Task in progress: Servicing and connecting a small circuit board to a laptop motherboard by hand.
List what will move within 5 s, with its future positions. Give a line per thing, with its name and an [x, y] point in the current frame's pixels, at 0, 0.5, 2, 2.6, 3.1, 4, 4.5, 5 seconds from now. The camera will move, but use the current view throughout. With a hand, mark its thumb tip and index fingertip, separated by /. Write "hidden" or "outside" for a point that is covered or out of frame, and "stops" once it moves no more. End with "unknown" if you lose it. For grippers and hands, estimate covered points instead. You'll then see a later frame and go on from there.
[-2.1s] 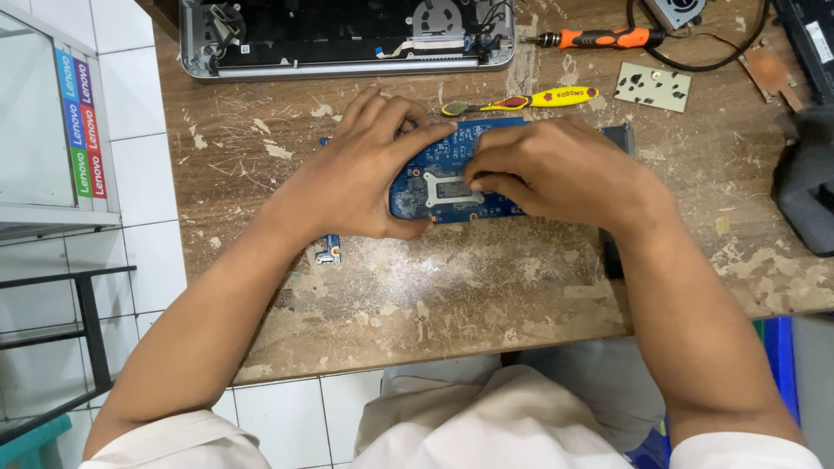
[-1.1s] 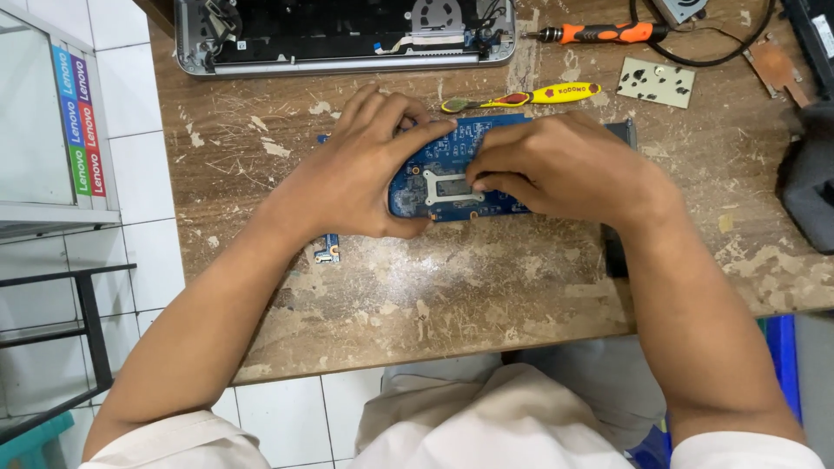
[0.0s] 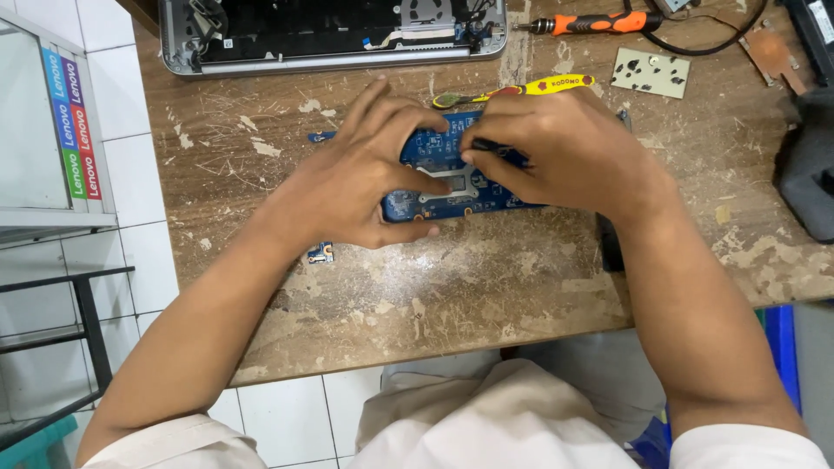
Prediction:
silver metal CPU bracket: [447, 182] [447, 183] [445, 183] [445, 184] [424, 188] [426, 184] [446, 183] [427, 181]
left hand: [438, 236]/[448, 198] [440, 231]/[442, 199] [440, 240]/[454, 195] [436, 215]/[435, 179] [425, 169]/[417, 166] stops
right hand: [472, 153]/[470, 152] [473, 159]/[468, 153] [476, 171]/[458, 171] [474, 175]/[462, 173] [423, 185]/[420, 181] [434, 208]/[427, 197] [483, 199]/[478, 201] [439, 211]/[432, 208]

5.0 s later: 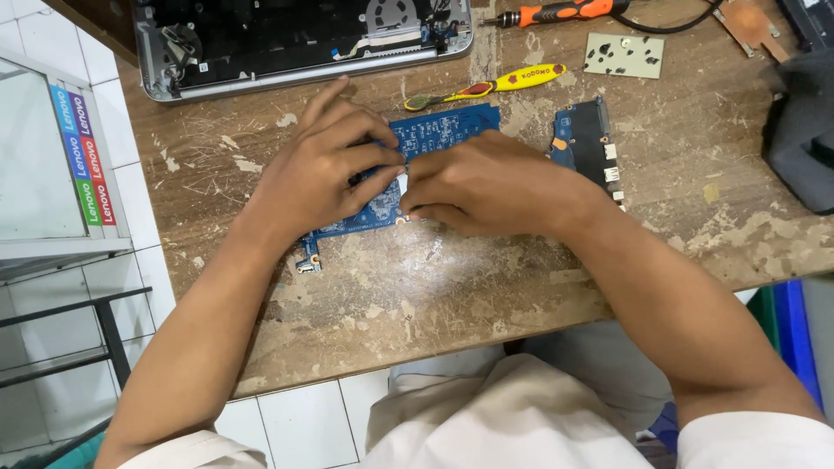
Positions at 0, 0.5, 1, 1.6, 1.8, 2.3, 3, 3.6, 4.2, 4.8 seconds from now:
silver metal CPU bracket: [407, 185] [425, 184] [401, 181] [422, 186] [424, 185] [425, 186] [425, 186] [417, 190] [425, 187] [416, 189]
right hand: [420, 214]/[414, 210] [461, 183]/[459, 181] [412, 201]/[398, 192] [445, 182]/[456, 182] [451, 180]/[457, 176] [409, 191]/[397, 184] [448, 169]/[448, 168] [414, 179]/[413, 174] [446, 165]/[440, 168] [423, 185]/[420, 181]

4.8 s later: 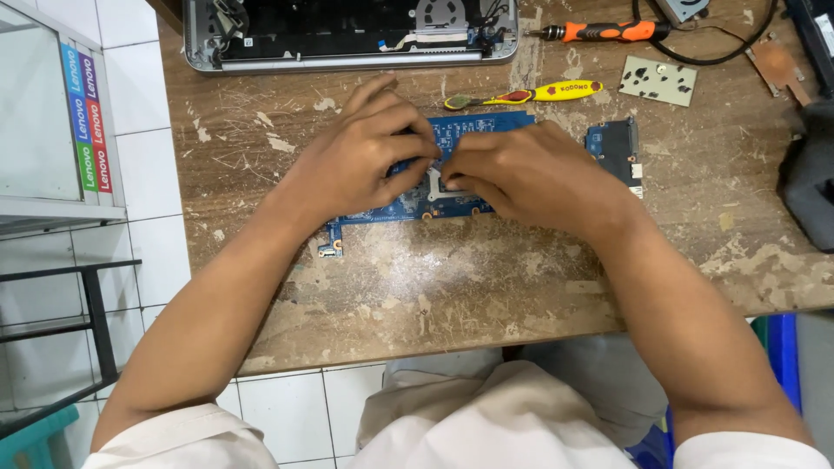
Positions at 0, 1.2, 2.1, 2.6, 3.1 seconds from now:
right hand: [456, 182]/[452, 178] [466, 179]/[471, 179] [480, 186]/[475, 180] [497, 180]/[490, 179] [482, 186]/[477, 180]

